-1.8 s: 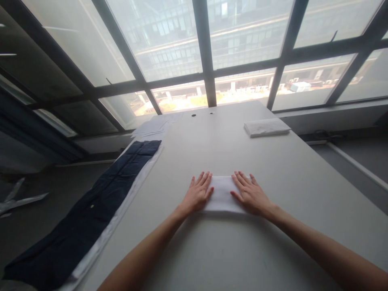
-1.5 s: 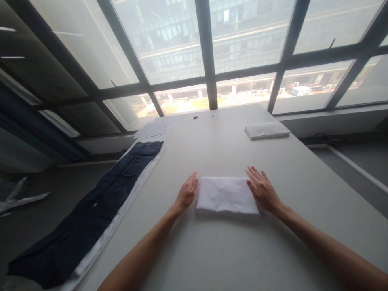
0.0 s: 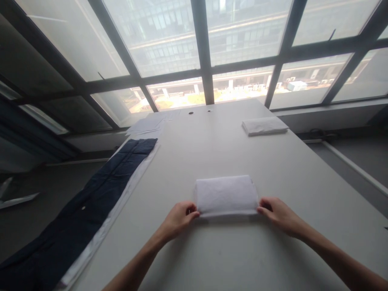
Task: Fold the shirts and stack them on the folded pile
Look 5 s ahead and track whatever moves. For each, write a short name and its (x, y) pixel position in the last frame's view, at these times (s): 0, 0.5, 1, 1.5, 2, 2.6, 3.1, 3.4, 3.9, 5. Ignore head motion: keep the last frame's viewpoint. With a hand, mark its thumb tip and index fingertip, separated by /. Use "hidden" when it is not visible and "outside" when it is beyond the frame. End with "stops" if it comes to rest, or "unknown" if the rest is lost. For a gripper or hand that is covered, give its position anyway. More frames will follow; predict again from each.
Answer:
folded white shirt: (226, 196) (226, 195) (226, 195) (226, 195) (228, 198) (246, 171) (267, 129) (264, 118) (265, 121) (265, 122)
left hand: (199, 212)/(195, 217) (225, 196)/(228, 181) (213, 193)/(207, 177) (193, 207)/(195, 196) (207, 202)/(209, 199) (226, 176)/(225, 168) (247, 139)/(241, 134) (252, 124)/(245, 119) (252, 123)/(246, 121) (255, 125)/(255, 120)
right hand: (257, 206)/(262, 214) (232, 190)/(229, 176) (238, 187)/(245, 173) (267, 194)/(264, 194) (254, 198)/(254, 199) (272, 170)/(270, 169) (291, 127)/(291, 124) (283, 116)/(286, 112) (282, 119)/(285, 117) (270, 121)/(269, 116)

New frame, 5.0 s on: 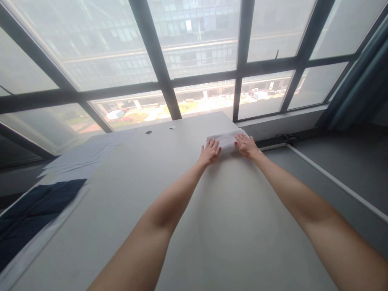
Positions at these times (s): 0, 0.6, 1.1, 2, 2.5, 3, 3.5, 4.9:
navy button-up shirt: (21, 225) (21, 225) (21, 225) (21, 225) (21, 225) (21, 225) outside outside
left hand: (221, 148)/(220, 140) (165, 177)/(166, 167) (179, 220)/(178, 202) (173, 216)/(174, 218) (169, 221)/(171, 204) (114, 226)/(104, 208) outside (147, 239)/(141, 220)
right hand: (236, 141)/(235, 135) (257, 150)/(253, 144) (196, 202)/(199, 189) (196, 210)/(198, 195) stops

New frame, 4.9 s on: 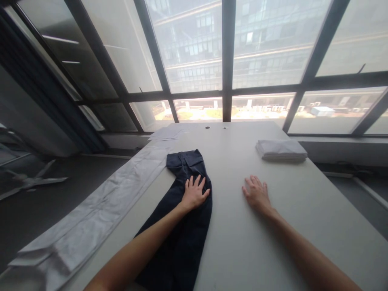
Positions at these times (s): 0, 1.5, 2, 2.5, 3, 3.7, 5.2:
navy button-up shirt: (186, 209) (219, 203) (217, 201) (215, 200) (221, 204) (223, 200) (225, 204)
left hand: (209, 190)/(205, 179) (221, 178)/(216, 168) (220, 180)/(218, 168) (222, 182)/(223, 173) stops
right hand: (245, 187)/(246, 179) (239, 186)/(238, 178) (232, 189)/(229, 178) (247, 184)/(247, 179) (258, 183)/(254, 178) (252, 159)/(254, 155) (239, 203)/(242, 207)

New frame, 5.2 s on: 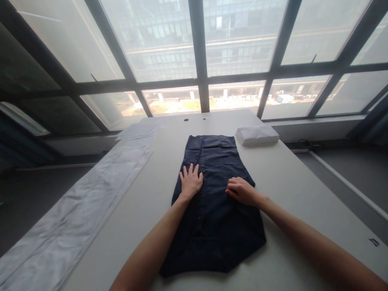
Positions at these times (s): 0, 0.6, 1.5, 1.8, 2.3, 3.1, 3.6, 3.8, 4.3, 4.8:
navy button-up shirt: (213, 196) (214, 196) (214, 195) (208, 196) (203, 195) (202, 193) (203, 194) stops
right hand: (226, 191)/(229, 195) (278, 186)/(278, 191) (226, 176)/(225, 168) (226, 176)/(225, 168) (226, 176)/(225, 168) (225, 176)/(224, 168) (226, 176)/(224, 168) (226, 176)/(224, 168) (226, 176)/(225, 168) (223, 181)/(221, 172)

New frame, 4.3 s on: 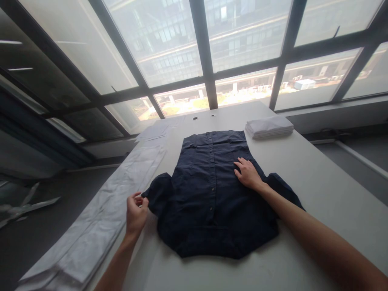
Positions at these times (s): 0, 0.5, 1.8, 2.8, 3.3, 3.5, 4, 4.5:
navy button-up shirt: (214, 187) (214, 188) (223, 183) (222, 175) (220, 175) (220, 177) stops
left hand: (148, 197)/(142, 192) (177, 190)/(182, 183) (201, 177)/(199, 168) (204, 168)/(202, 158) (211, 207)/(210, 208) (211, 215)/(212, 217) (225, 198)/(228, 186) (228, 200)/(228, 183)
right hand: (235, 170)/(234, 162) (233, 174)/(230, 165) (247, 170)/(246, 161) (239, 168)/(236, 162) (240, 210)/(242, 209) (247, 226)/(245, 224) (234, 182)/(225, 189) (285, 156)/(274, 155)

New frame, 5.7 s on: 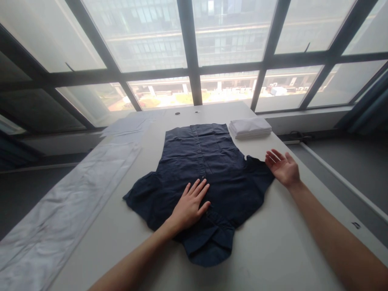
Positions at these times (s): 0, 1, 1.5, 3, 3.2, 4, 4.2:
left hand: (209, 203)/(211, 185) (166, 173)/(170, 168) (173, 176)/(180, 169) (191, 181)/(197, 174) stops
right hand: (284, 152)/(274, 150) (238, 172)/(228, 170) (238, 171)/(228, 170) (247, 166)/(235, 164) (244, 168)/(234, 165) stops

